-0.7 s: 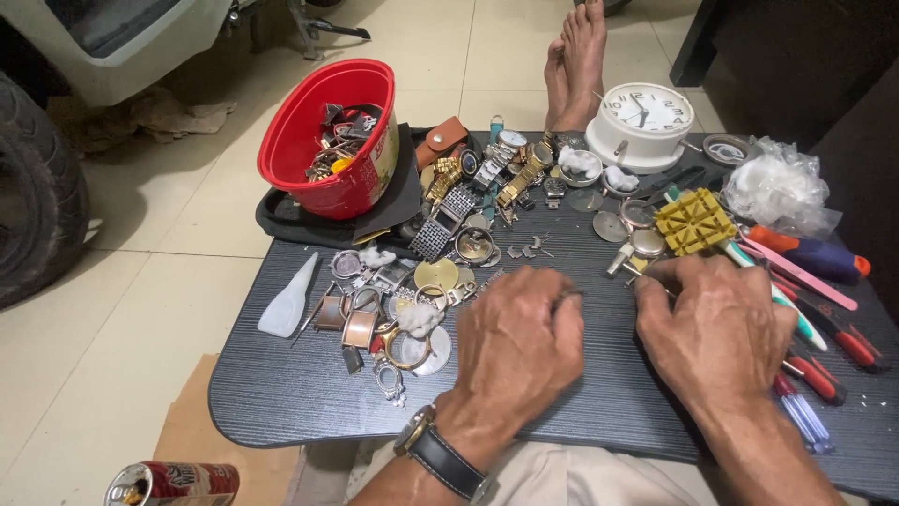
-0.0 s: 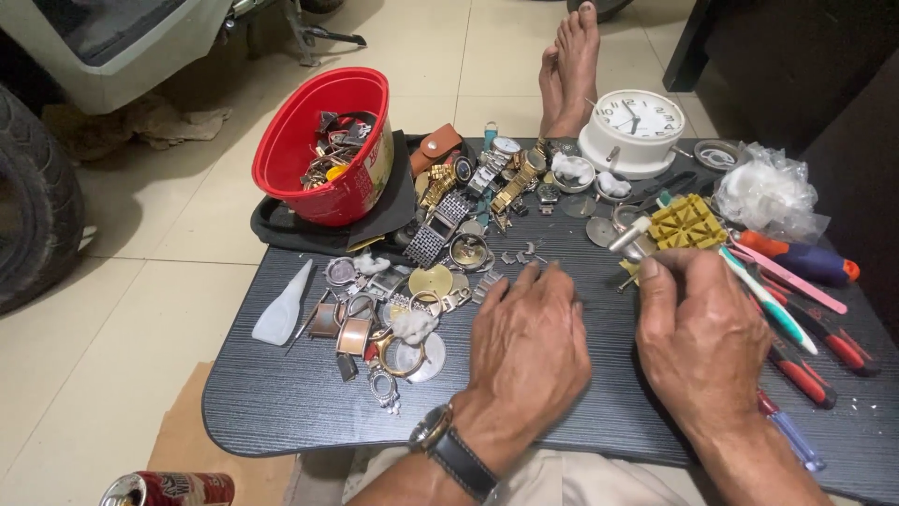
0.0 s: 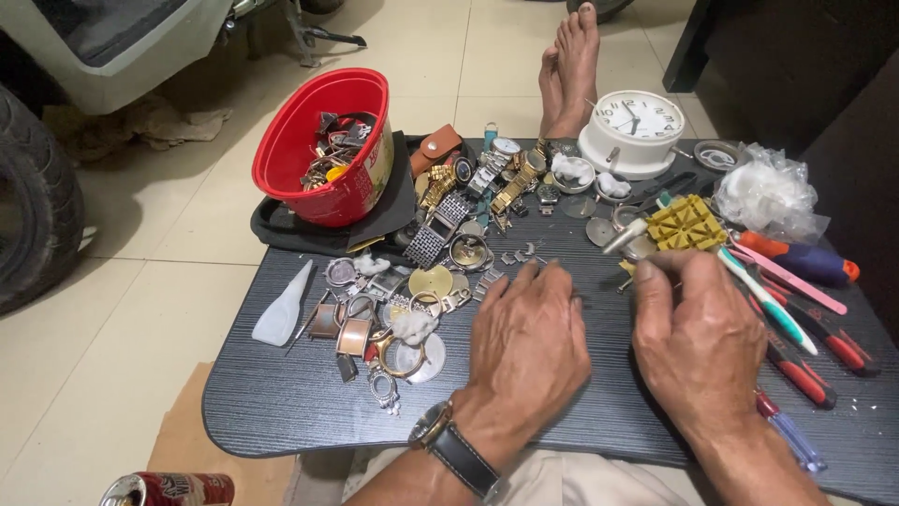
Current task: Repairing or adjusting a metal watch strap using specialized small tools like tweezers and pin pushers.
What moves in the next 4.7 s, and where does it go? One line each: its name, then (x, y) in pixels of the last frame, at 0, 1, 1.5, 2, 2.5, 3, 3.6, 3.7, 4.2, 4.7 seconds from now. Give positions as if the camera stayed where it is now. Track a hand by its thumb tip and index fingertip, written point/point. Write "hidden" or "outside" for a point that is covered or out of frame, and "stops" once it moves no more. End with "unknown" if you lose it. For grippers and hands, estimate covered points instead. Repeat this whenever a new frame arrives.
small watchmaker's hammer with white tip: (627, 238) (614, 270) (611, 273) (637, 269) (620, 272) (612, 259) hidden hidden hidden hidden
short silver strap link piece: hidden (569, 302) (576, 296) (585, 284) (574, 281) (562, 279) (567, 275) (576, 270) hidden hidden
silver metal watch strap: (486, 285) (486, 285) (486, 285) (486, 285) (486, 285) (486, 285) (490, 278) (491, 276) (494, 271) (511, 281)
left hand: (570, 303)/(568, 303) (569, 307)/(565, 300) (569, 307)/(565, 302) (570, 286)/(570, 295) (564, 287)/(574, 267) (563, 294)/(565, 261) (570, 299)/(561, 260) (570, 300)/(569, 268) (485, 288)/(471, 284) (502, 284)/(492, 281)
right hand: (649, 269)/(659, 272) (639, 299)/(643, 295) (639, 301)/(639, 297) (660, 282)/(668, 276) (643, 281)/(651, 275) (641, 246)/(638, 254) (587, 286)/(586, 272) (589, 287)/(590, 266) (587, 291)/(585, 285) (580, 292)/(579, 278)

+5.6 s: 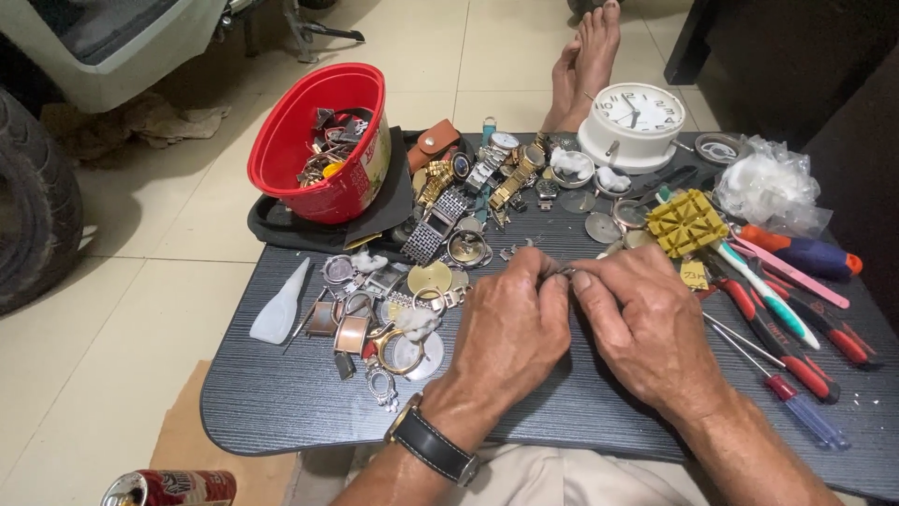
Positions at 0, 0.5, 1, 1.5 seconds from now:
left hand: (553, 281)/(552, 293) (560, 282)/(565, 282) (540, 273)/(562, 278) (539, 275)/(563, 272)
right hand: (583, 284)/(571, 277) (587, 283)/(581, 268) (593, 272)/(584, 281) (593, 273)/(586, 288)

